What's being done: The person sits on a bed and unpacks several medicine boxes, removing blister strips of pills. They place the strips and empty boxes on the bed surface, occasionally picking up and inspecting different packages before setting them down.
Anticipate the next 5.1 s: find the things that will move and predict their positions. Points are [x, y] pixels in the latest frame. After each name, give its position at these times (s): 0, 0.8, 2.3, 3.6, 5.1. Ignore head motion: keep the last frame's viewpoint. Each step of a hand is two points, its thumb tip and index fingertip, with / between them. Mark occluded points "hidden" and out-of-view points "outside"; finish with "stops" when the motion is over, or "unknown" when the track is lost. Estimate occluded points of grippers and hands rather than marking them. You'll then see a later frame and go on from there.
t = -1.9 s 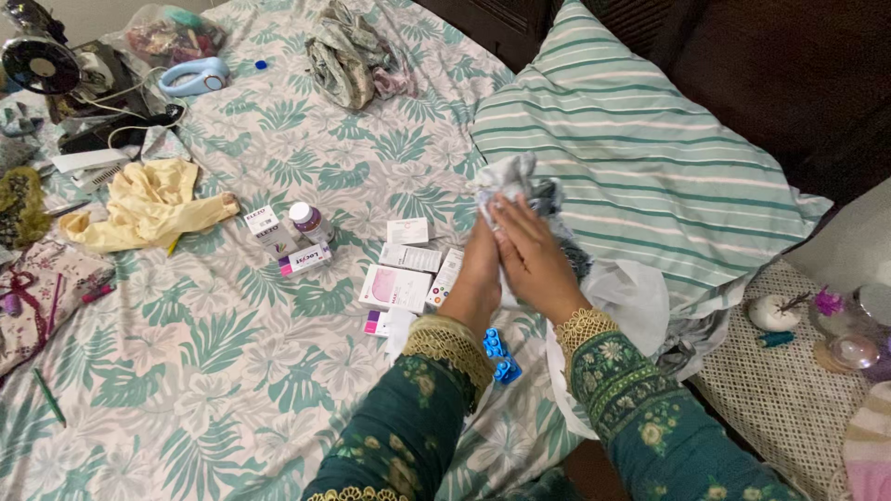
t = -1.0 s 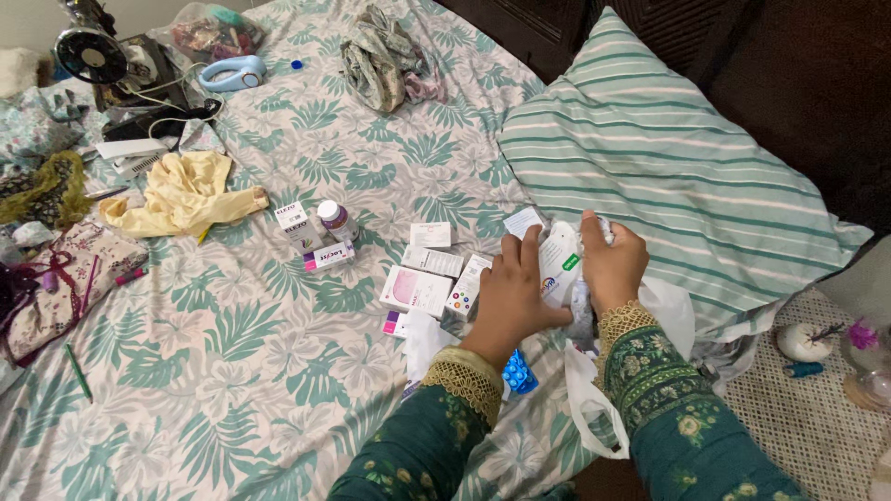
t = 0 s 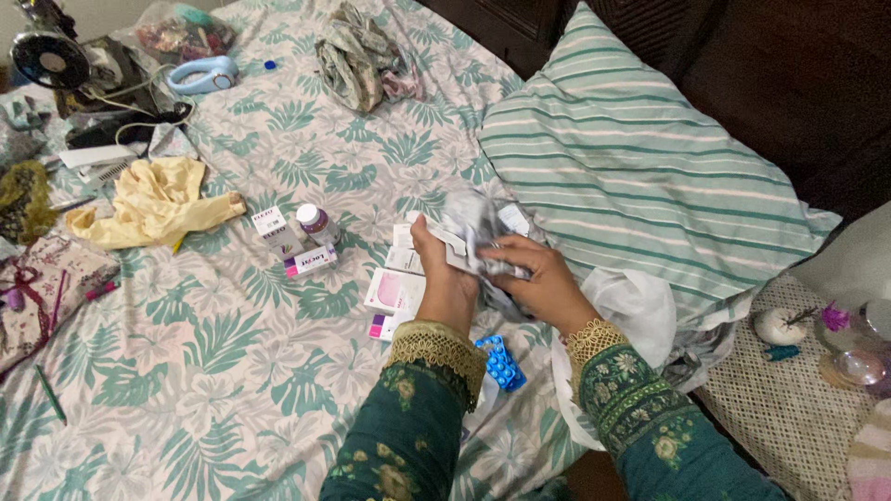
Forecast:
grey and blue patterned cloth: [483, 239] [510, 240] [561, 252] stops
white Glucophage box with green label: [448, 245] [437, 237] [505, 254] [499, 253] [471, 284]
left hand: [419, 216]/[446, 205] [418, 216]/[392, 247] [518, 283]/[489, 236] [521, 268]/[481, 216] [473, 328]/[464, 257]
right hand: [494, 283]/[480, 255] [519, 272]/[505, 232] [518, 253]/[511, 233] [513, 261]/[507, 243] [511, 301]/[503, 289]

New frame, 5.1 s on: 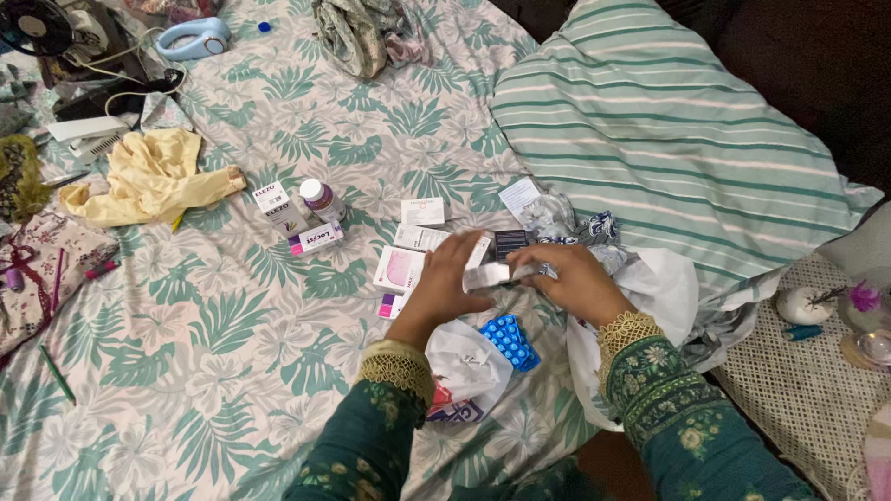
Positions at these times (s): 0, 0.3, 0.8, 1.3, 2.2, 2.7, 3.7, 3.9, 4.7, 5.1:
white Glucophage box with green label: [483, 264] [496, 281] [494, 273] [483, 291] [482, 271] [483, 254] [495, 253] [503, 255] [507, 256] [503, 265]
blue blister strip: [507, 342] [507, 342] [507, 342] [510, 333] [542, 252] [525, 228] [527, 233] [530, 232] [515, 249] hidden
left hand: [484, 308]/[475, 235] [501, 315]/[494, 257] [509, 302]/[481, 246] [488, 317]/[476, 266] [498, 294]/[466, 246] [499, 276]/[480, 241] [517, 270]/[487, 218] [526, 270]/[495, 218] [521, 277]/[500, 223] [514, 288]/[485, 237]
right hand: [525, 283]/[517, 270] [527, 288]/[521, 286] [528, 279]/[516, 268] [511, 343]/[527, 333] [550, 258]/[555, 244] [525, 223]/[538, 195] [523, 222]/[531, 188] [523, 229]/[552, 201] [525, 253]/[517, 244] [546, 237]/[535, 243]

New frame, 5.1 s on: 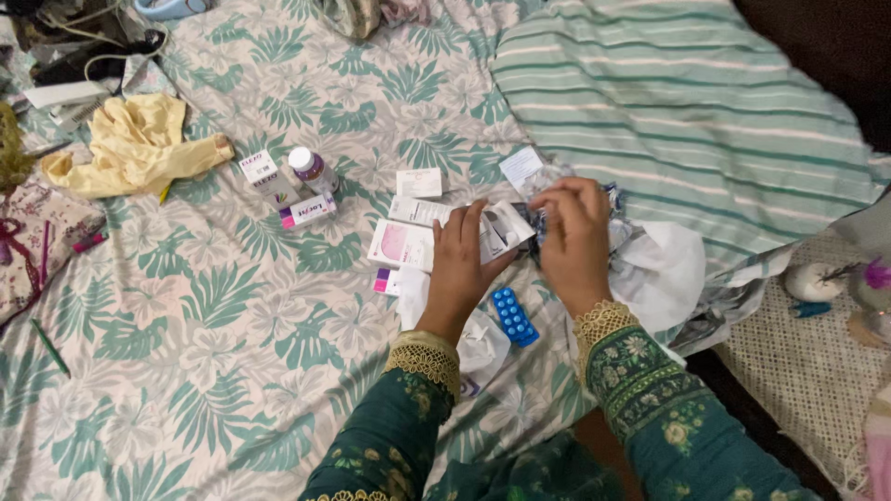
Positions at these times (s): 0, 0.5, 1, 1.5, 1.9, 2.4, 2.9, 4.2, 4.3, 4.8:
white Glucophage box with green label: [501, 231] [482, 254] [481, 251] [484, 240] [480, 232] [485, 234] [497, 226] [523, 232] stops
blue blister strip: [512, 316] [512, 316] [508, 297] [519, 273] [530, 191] [518, 207] [540, 198] [536, 227] stops
left hand: [513, 255]/[483, 201] [485, 277]/[471, 227] [476, 279]/[471, 227] [481, 267]/[472, 215] [493, 259]/[473, 209] [502, 253]/[480, 201] [510, 246]/[490, 189] [537, 256]/[523, 195] [535, 254]/[519, 195] [535, 260]/[525, 199]
right hand: [547, 200]/[535, 206] [520, 265]/[526, 249] [501, 301]/[515, 278] [517, 261]/[530, 253] [546, 180]/[567, 163] [523, 197]/[542, 182] [548, 183]/[569, 170] [536, 231]/[543, 211] [535, 232]/[544, 216] [532, 236]/[540, 224]

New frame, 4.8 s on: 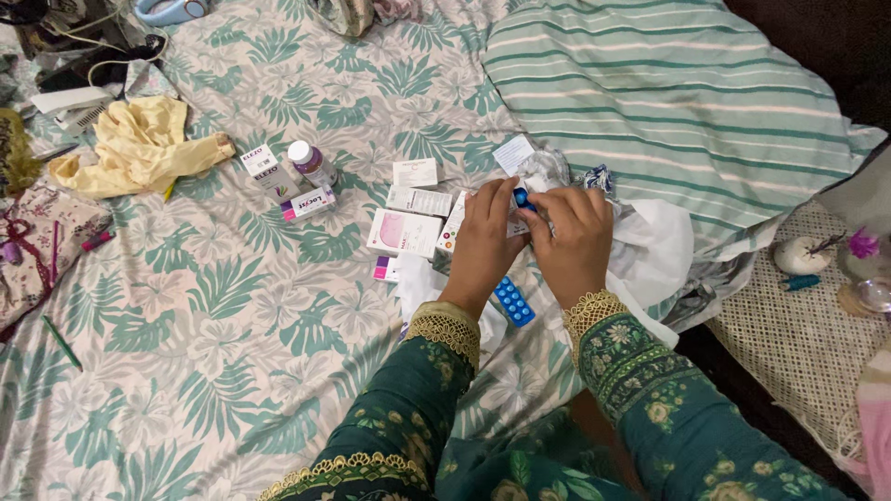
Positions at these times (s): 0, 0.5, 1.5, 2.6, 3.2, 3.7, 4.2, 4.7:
white Glucophage box with green label: [515, 212] [510, 210] [478, 248] [487, 252] [483, 251] [475, 241] [476, 234] [480, 232]
blue blister strip: [522, 199] [509, 212] hidden hidden hidden hidden hidden hidden
blue blister strip: [512, 301] [512, 301] [512, 301] [512, 301] [501, 294] [526, 244] [498, 189] [497, 200]
left hand: [528, 238]/[516, 177] [507, 231]/[501, 180] [474, 274]/[465, 223] [474, 273]/[480, 227] [473, 272]/[473, 227] [473, 267]/[461, 220] [495, 252]/[462, 208] [504, 238]/[467, 199]
right hand: [523, 211]/[530, 199] [498, 231]/[518, 209] [507, 224]/[514, 213] [506, 274]/[511, 241] [513, 311]/[503, 277] [523, 252]/[537, 233] [508, 189]/[519, 151] [504, 204]/[513, 166]

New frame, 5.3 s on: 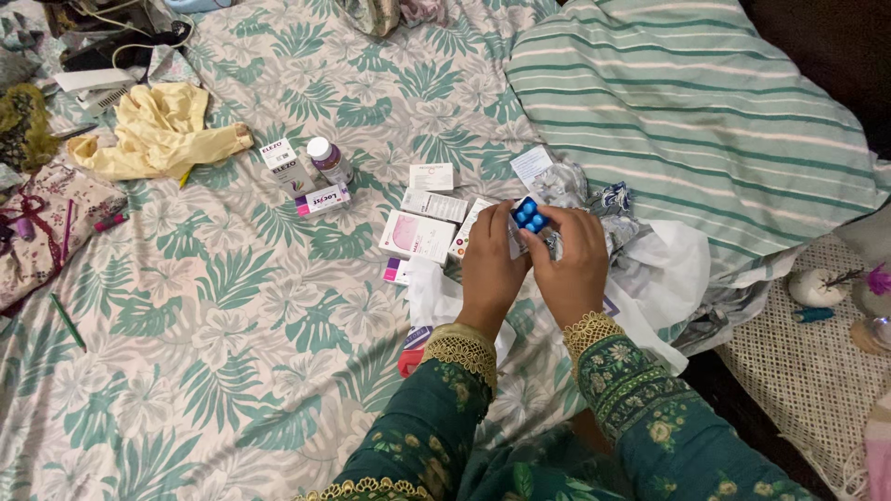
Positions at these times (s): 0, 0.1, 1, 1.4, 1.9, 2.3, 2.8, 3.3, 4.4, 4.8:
white Glucophage box with green label: [515, 234] [519, 230] [519, 212] [515, 201] [519, 201] [519, 198] [523, 206] [528, 204] [559, 174] [560, 178]
left hand: [532, 244]/[510, 200] [532, 239]/[511, 197] [535, 235]/[506, 192] [541, 218]/[497, 166] [534, 220]/[503, 171] [537, 211]/[497, 167] [545, 223]/[514, 189] [553, 222]/[523, 186] [548, 205]/[537, 169] [547, 213]/[538, 176]
right hand: [525, 232]/[542, 211] [527, 233]/[540, 221] [523, 209]/[529, 190] [535, 196]/[536, 185] [533, 203]/[537, 195] [521, 216]/[531, 201] [534, 213]/[541, 188] [590, 175]/[563, 168] [557, 202]/[552, 171] [556, 205]/[549, 180]

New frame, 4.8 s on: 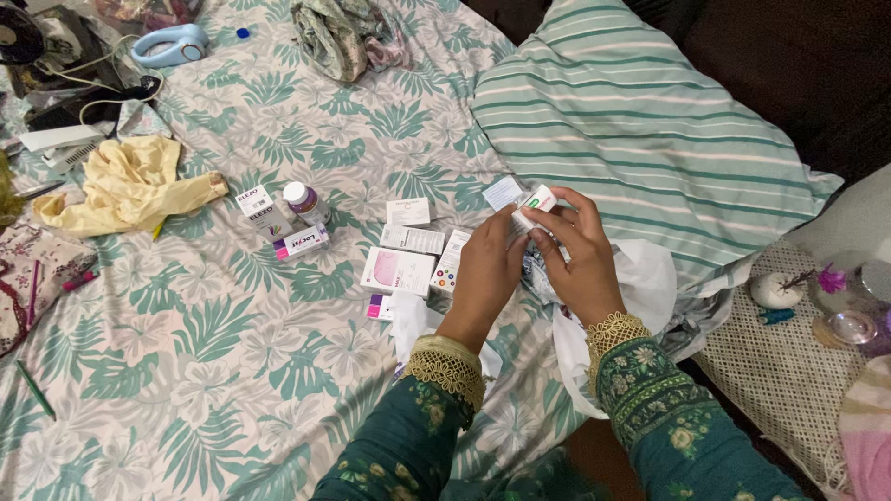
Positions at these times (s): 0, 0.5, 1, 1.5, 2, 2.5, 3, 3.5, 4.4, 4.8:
white Glucophage box with green label: [533, 207] [502, 227] [478, 225] [473, 226] [407, 192] [357, 170] [333, 172] [338, 177] [342, 187] [342, 187]
left hand: [524, 240]/[513, 206] [482, 222]/[472, 200] [444, 218]/[453, 217] [440, 227]/[448, 231] [391, 209]/[393, 216] [353, 203]/[354, 205] [330, 203]/[322, 198] [356, 221]/[339, 215] [397, 223]/[380, 212] [408, 221]/[389, 204]
right hand: [532, 233]/[524, 210] [544, 225]/[536, 197] [524, 243]/[518, 216] [508, 225]/[511, 202] [437, 195]/[443, 175] [384, 170]/[385, 154] [368, 176]/[369, 171] [363, 181]/[364, 173] [424, 194]/[427, 181] [423, 216]/[419, 181]

